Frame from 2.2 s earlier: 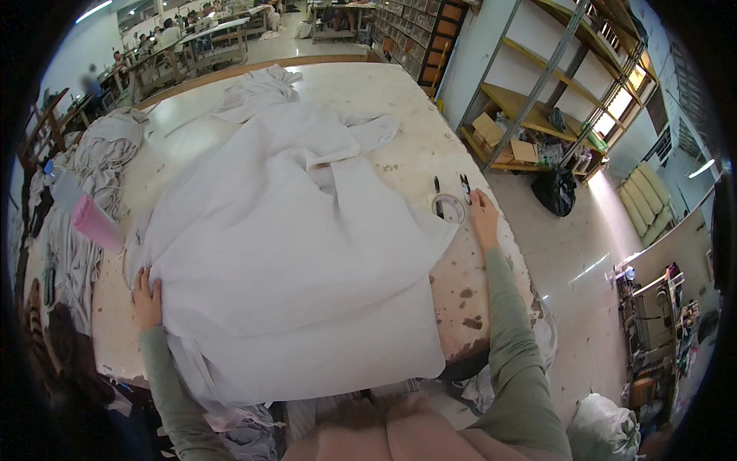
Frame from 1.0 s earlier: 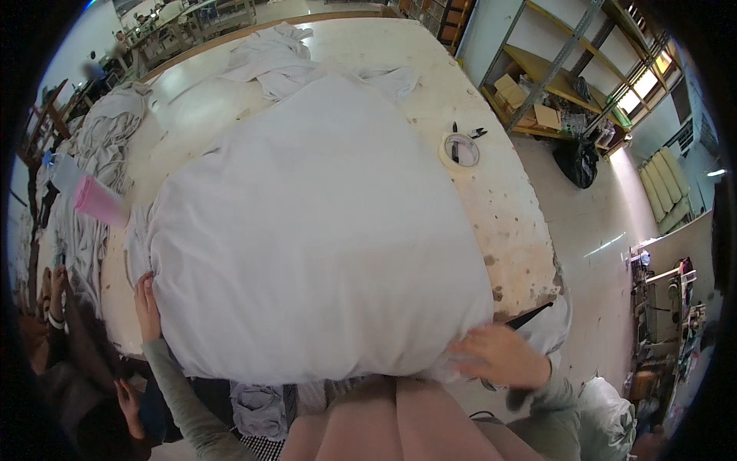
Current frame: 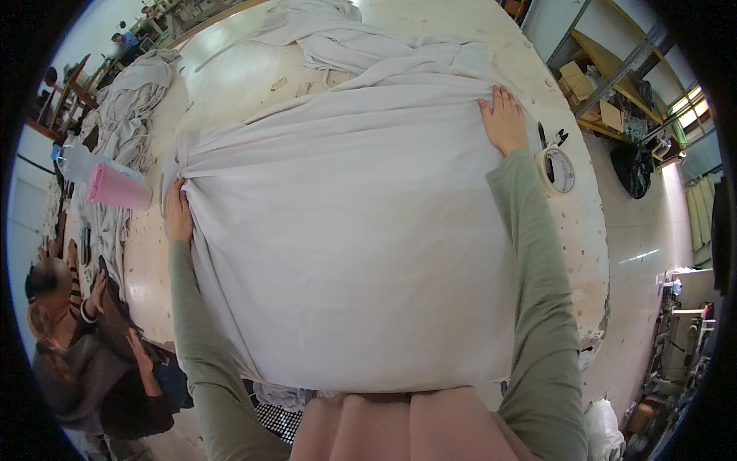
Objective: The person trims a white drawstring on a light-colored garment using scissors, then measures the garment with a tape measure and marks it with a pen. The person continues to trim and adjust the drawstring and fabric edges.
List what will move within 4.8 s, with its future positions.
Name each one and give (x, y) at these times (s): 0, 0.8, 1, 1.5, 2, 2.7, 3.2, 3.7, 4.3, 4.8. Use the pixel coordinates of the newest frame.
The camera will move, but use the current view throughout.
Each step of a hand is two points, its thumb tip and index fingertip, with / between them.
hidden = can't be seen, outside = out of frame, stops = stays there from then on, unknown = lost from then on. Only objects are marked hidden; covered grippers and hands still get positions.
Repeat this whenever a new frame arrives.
light grey skirt with drawstring: (351, 230) (359, 251) (365, 227) stops
multicolored tape measure: hidden hidden hidden (320, 346) (339, 419) (404, 377) (337, 218) (408, 226) (375, 256) (388, 229)
left hand: (182, 192)/(181, 179) (197, 246)/(190, 226) (242, 361)/(254, 361) (320, 348)/(313, 338) (275, 447)/(282, 434) (216, 373)/(227, 363) (185, 233)/(189, 231) (181, 235)/(180, 233) (162, 244)/(162, 242) (164, 245)/(163, 242)
right hand: (480, 101)/(498, 87) (512, 225)/(522, 191) (500, 309)/(492, 287) (351, 406)/(341, 394) (401, 439)/(390, 421) (588, 396)/(591, 384) (518, 232)/(513, 222) (561, 235)/(557, 228) (549, 256)/(543, 248) (558, 231)/(555, 226)

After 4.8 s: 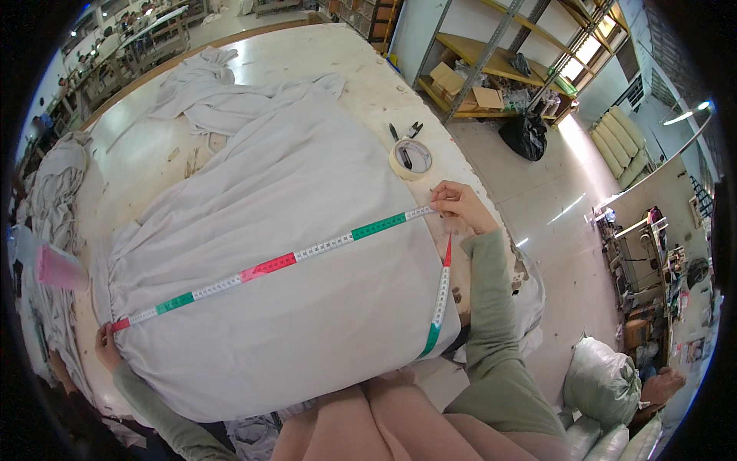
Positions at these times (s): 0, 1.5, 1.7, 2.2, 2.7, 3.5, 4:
light grey skirt with drawstring: (282, 265) (282, 265) (282, 265) (282, 265) (269, 284) (289, 276) (293, 279)
multicolored tape measure: (288, 259) (277, 266) (270, 263) (319, 443) (337, 395) stops
left hand: (107, 326)/(106, 323) (107, 325)/(104, 324) (106, 322)/(103, 323) (155, 450)/(149, 450) (147, 423)/(142, 418) (104, 310)/(116, 295) (126, 318)/(136, 311)
right hand: (435, 207)/(431, 204) (430, 214)/(426, 205) (444, 215)/(438, 207) (526, 347)/(517, 337) (454, 352)/(449, 342) (467, 193)/(460, 183) (459, 298)/(455, 280)

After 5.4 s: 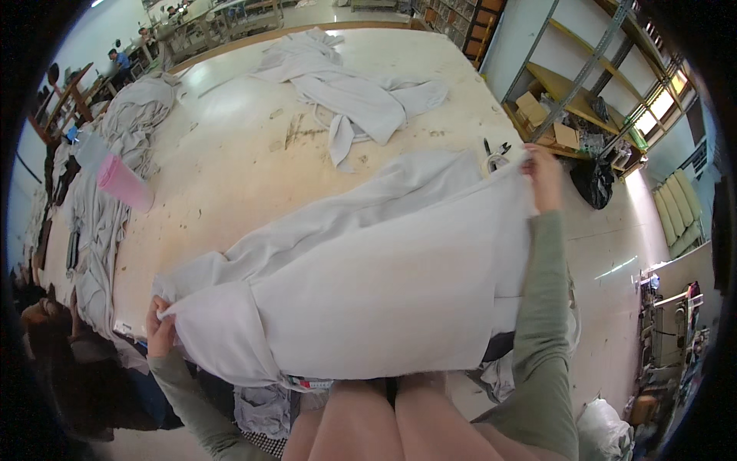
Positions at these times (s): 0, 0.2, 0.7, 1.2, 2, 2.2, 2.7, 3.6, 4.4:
light grey skirt with drawstring: (363, 282) (345, 276) (372, 260) (389, 266) (391, 266) (401, 269) (385, 284) (391, 77) (366, 234)
left hand: (173, 316)/(163, 311) (172, 319)/(161, 307) (157, 308)/(145, 312) (248, 332)/(227, 304) (261, 287)/(262, 280) (271, 265)/(270, 253) (178, 284)/(177, 268) (74, 166)/(71, 156) (155, 268)/(150, 258)
right hand: (535, 153)/(524, 147) (460, 146)/(465, 148) (610, 157)/(608, 150) (585, 228)/(583, 231) (585, 230)/(585, 234) (592, 236)/(588, 236) (626, 223)/(623, 220) (644, 124)/(637, 124) (530, 279)/(530, 278)

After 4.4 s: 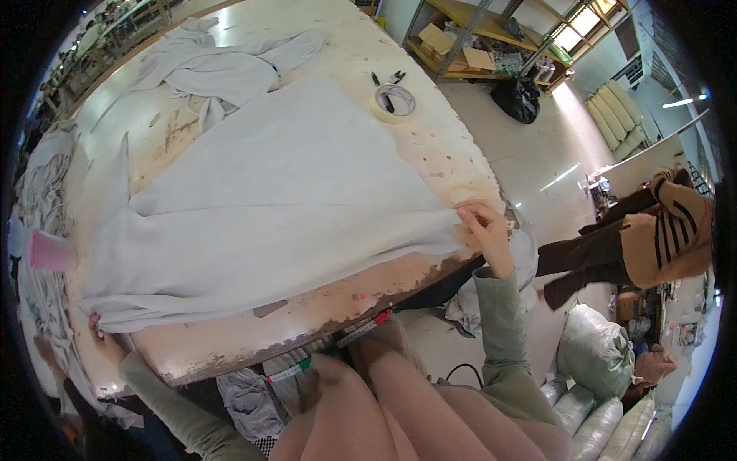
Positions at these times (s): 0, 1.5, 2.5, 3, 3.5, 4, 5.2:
light grey skirt with drawstring: (276, 213) (295, 252) (282, 282) (281, 275) (318, 247) (264, 200) (279, 217)
left hand: (104, 323)/(97, 316) (69, 368)/(60, 358) (102, 305)/(98, 293) (100, 306)/(95, 294) (63, 319)/(53, 304) (149, 281)/(131, 262) (290, 326)/(288, 295)
right hand: (460, 214)/(460, 212) (547, 197)/(542, 186) (395, 213)/(402, 173) (399, 210)/(407, 173) (510, 123)/(516, 109) (358, 218)/(358, 179) (321, 303)/(290, 269)

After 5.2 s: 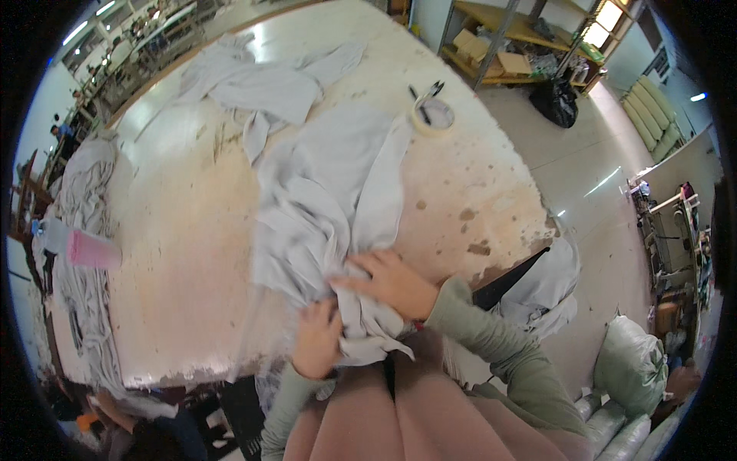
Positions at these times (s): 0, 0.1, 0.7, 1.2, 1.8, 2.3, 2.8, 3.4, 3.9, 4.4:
light grey skirt with drawstring: (328, 225) (345, 241) (453, 244) (623, 246) (548, 263) (567, 269) stops
light grey garment with drawstring: (280, 95) (280, 95) (280, 95) (280, 95) (280, 89) (323, 116) (325, 120) (301, 105) (402, 180) (314, 181)
light grey garment with elastic waistband: (215, 67) (215, 67) (215, 67) (215, 67) (215, 67) (215, 67) (215, 67) (208, 160) stops
left hand: (335, 329)/(334, 300) (344, 340)/(354, 312) (399, 271)/(415, 255) (290, 135)/(275, 112) (276, 135)/(269, 122) (303, 157)/(311, 147) (117, 191)/(101, 195) (205, 183)/(193, 184) (191, 190)/(177, 189) (198, 197)/(181, 197)
right hand: (366, 308)/(337, 275) (375, 320)/(343, 291) (452, 280)/(468, 226) (606, 247)/(633, 248) (528, 278)/(549, 266) (541, 187)/(551, 176) (342, 188)/(341, 132) (335, 103)/(331, 83) (368, 40)/outside (368, 268)/(353, 213)

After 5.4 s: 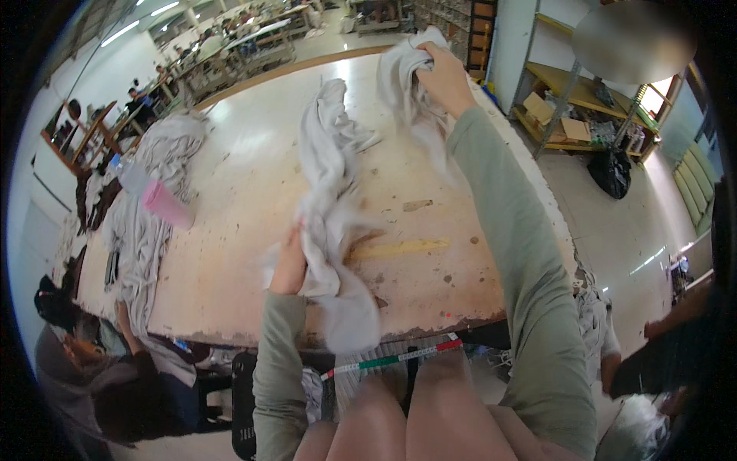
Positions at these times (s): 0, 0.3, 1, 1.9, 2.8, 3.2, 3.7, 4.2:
light grey garment with drawstring: (415, 86) (383, 104) stops
light grey garment with elastic waistband: (328, 207) (379, 231) (397, 225) (395, 219) (344, 233) (371, 214) (387, 180) (385, 249)
roll of masking tape: (496, 169) (496, 169) (498, 170) (487, 138) stops
left hand: (300, 224)/(311, 216) (279, 267)/(282, 258) (357, 267)/(353, 246) (316, 250)/(328, 249) (239, 288)/(234, 272) (369, 264)/(365, 233) (210, 171)/(204, 155) (273, 297)/(264, 267)
right hand: (414, 73)/(414, 52) (444, 183)/(436, 167) (498, 190)/(504, 176) (453, 146)/(451, 130) (472, 259)/(454, 225) (437, 193)/(431, 162) (607, 163)/(605, 140) (562, 243)/(563, 233)

